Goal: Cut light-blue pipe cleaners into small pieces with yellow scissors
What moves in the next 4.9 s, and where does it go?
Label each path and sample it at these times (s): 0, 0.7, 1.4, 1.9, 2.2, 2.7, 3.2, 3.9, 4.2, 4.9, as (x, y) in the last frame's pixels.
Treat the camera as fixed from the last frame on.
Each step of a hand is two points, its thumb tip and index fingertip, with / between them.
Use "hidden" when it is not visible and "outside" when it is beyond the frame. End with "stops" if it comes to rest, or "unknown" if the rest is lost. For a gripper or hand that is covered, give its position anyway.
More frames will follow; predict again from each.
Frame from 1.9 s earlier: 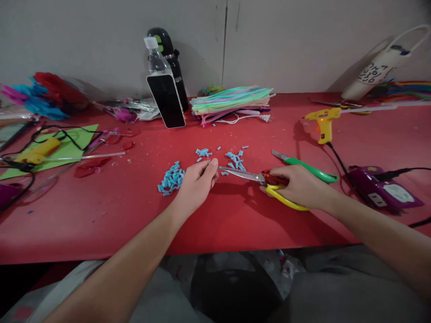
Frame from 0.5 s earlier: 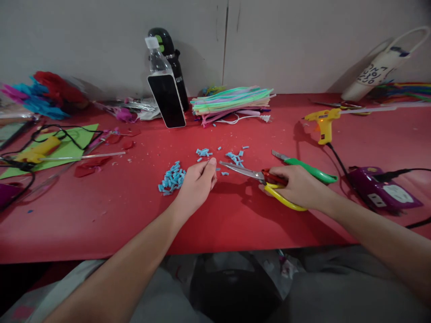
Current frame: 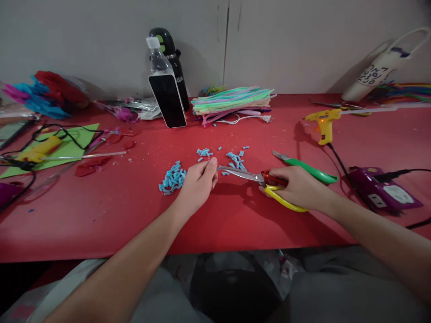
yellow and red handled scissors: (263, 180) (263, 181) (265, 177) (271, 170) (274, 168) (271, 170) (272, 169) (267, 175) (262, 175) (262, 194)
short light-blue pipe cleaner piece: hidden hidden hidden hidden hidden hidden hidden (228, 173) (242, 191) (236, 202)
left hand: (217, 160)/(214, 182) (217, 160)/(214, 181) (214, 157)/(212, 177) (203, 145)/(205, 154) (225, 166)/(230, 164) (233, 168)/(233, 166) (228, 164)/(233, 162) (228, 169)/(223, 166) (241, 185)/(235, 180) (237, 202)/(228, 195)
right hand: (267, 188)/(277, 189) (266, 189)/(279, 189) (266, 185)/(283, 186) (269, 179)/(288, 181) (271, 179)/(290, 179) (270, 179)/(289, 181) (271, 179)/(289, 181) (260, 188)/(283, 186) (251, 192)/(259, 193) (243, 212)/(255, 210)

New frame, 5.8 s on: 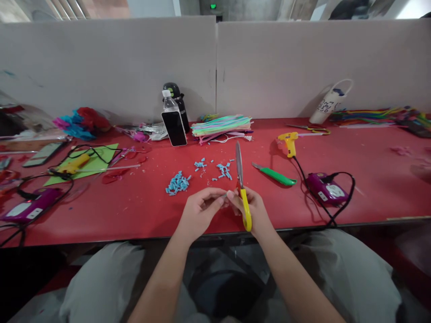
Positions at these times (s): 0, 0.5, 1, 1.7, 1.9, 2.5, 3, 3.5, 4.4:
yellow and red handled scissors: (242, 188) (237, 190) (235, 191) (230, 194) (236, 189) (236, 186) (235, 185) (235, 184) (243, 177)
short light-blue pipe cleaner piece: (226, 195) (206, 184) (200, 179) (200, 181) (202, 177) (201, 174) (203, 173) (203, 173) (225, 185)
left hand: (224, 200)/(226, 196) (203, 184)/(204, 189) (198, 180)/(200, 186) (198, 183)/(200, 188) (201, 181)/(201, 187) (200, 174)/(201, 179) (201, 174)/(203, 178) (202, 173)/(204, 177) (222, 185)/(223, 190)
right hand: (229, 196)/(235, 199) (232, 200)/(240, 200) (231, 200)/(242, 197) (231, 201)/(236, 196) (234, 200)/(248, 197) (235, 194)/(246, 192) (235, 192)/(247, 190) (235, 191)/(247, 190) (230, 190)/(238, 188)

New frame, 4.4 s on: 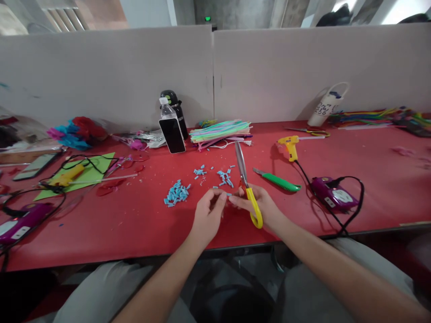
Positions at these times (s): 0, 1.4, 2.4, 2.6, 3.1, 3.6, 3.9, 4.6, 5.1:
yellow and red handled scissors: (247, 186) (240, 192) (241, 191) (241, 192) (242, 191) (242, 192) (242, 192) (245, 192) (246, 192)
short light-blue pipe cleaner piece: (228, 195) (208, 182) stops
left hand: (225, 194)/(226, 199) (206, 185)/(207, 188) (206, 184)/(207, 188) (206, 185)/(207, 189) stops
right hand: (233, 201)/(242, 197) (241, 200)/(252, 198) (241, 199)/(251, 199) (242, 199)/(252, 199) (242, 199)/(253, 199) (243, 200)/(253, 199) (243, 199)/(254, 199) (247, 200)/(258, 199) (248, 199)/(258, 199)

